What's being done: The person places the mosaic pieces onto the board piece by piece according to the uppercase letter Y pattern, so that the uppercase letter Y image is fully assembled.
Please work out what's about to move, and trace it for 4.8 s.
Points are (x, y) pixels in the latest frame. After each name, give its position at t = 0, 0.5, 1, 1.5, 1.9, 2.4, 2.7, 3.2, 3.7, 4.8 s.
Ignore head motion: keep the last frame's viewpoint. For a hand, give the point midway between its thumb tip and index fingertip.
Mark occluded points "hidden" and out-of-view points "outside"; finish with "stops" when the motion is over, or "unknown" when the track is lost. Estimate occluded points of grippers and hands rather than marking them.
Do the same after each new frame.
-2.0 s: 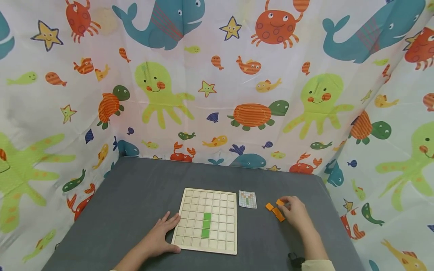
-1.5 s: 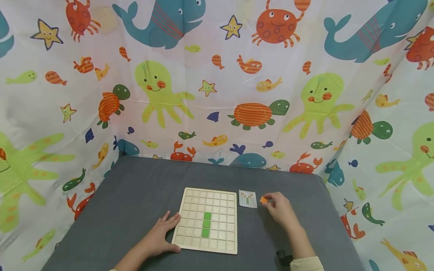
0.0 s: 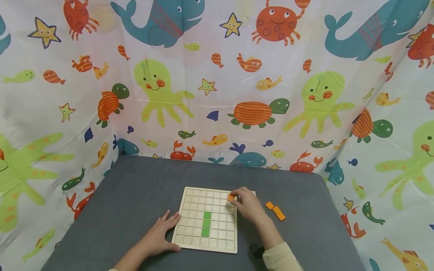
orange square mosaic tile: (231, 198) (220, 199) (210, 199) (201, 199) (197, 199) stops
right hand: (231, 198) (221, 199) (210, 198) (201, 197) (198, 199) (196, 199) (196, 198) (201, 189) (203, 192) (227, 198)

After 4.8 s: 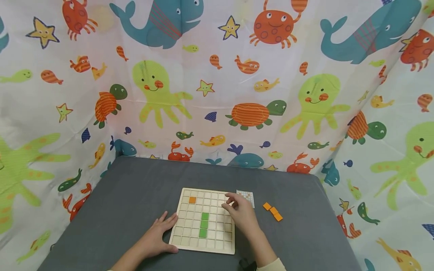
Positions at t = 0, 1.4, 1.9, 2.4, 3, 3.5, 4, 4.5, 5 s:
orange square mosaic tile: (278, 217) (278, 217) (278, 217) (278, 217) (278, 217) (278, 217) (272, 211) (255, 206) (241, 204)
right hand: (225, 199) (264, 205) (276, 209) (281, 217) (279, 217) (279, 216) (272, 210) (256, 206) (242, 204)

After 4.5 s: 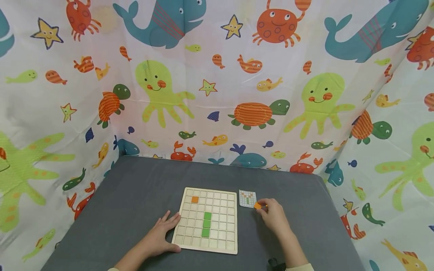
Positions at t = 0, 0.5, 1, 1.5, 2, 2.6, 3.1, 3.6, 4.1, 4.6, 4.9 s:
orange square mosaic tile: (258, 206) (244, 204) (232, 205) (221, 203) (212, 202) (204, 206) stops
right hand: (258, 206) (245, 204) (234, 204) (222, 202) (213, 202) (205, 205) (204, 207) (201, 208) (206, 205) (214, 203) (222, 202)

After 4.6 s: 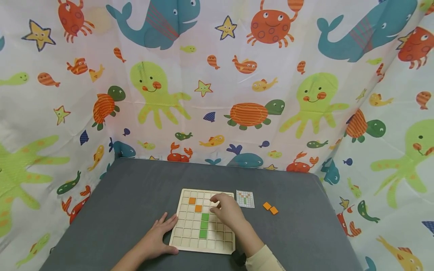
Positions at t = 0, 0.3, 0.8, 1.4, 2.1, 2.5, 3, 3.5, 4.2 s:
right hand: (212, 204) (219, 203) (234, 201) (245, 200) (264, 202) (273, 207) (275, 212) (275, 211) (272, 206)

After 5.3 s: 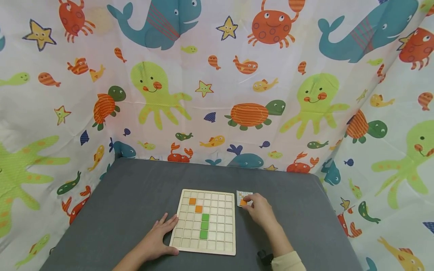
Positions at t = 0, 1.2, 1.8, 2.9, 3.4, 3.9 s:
orange square mosaic tile: (243, 202) (218, 205) (214, 210) stops
right hand: (244, 203) (219, 205) (215, 210) (233, 197) (249, 197) (264, 197)

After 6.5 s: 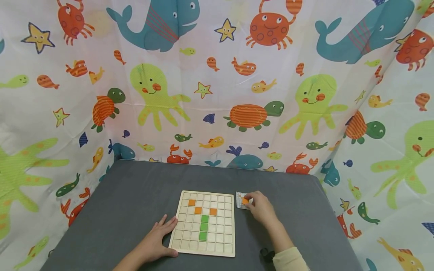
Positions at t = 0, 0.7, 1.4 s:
orange square mosaic tile: (245, 202) (232, 202) (222, 205)
right hand: (246, 201) (233, 202) (223, 203)

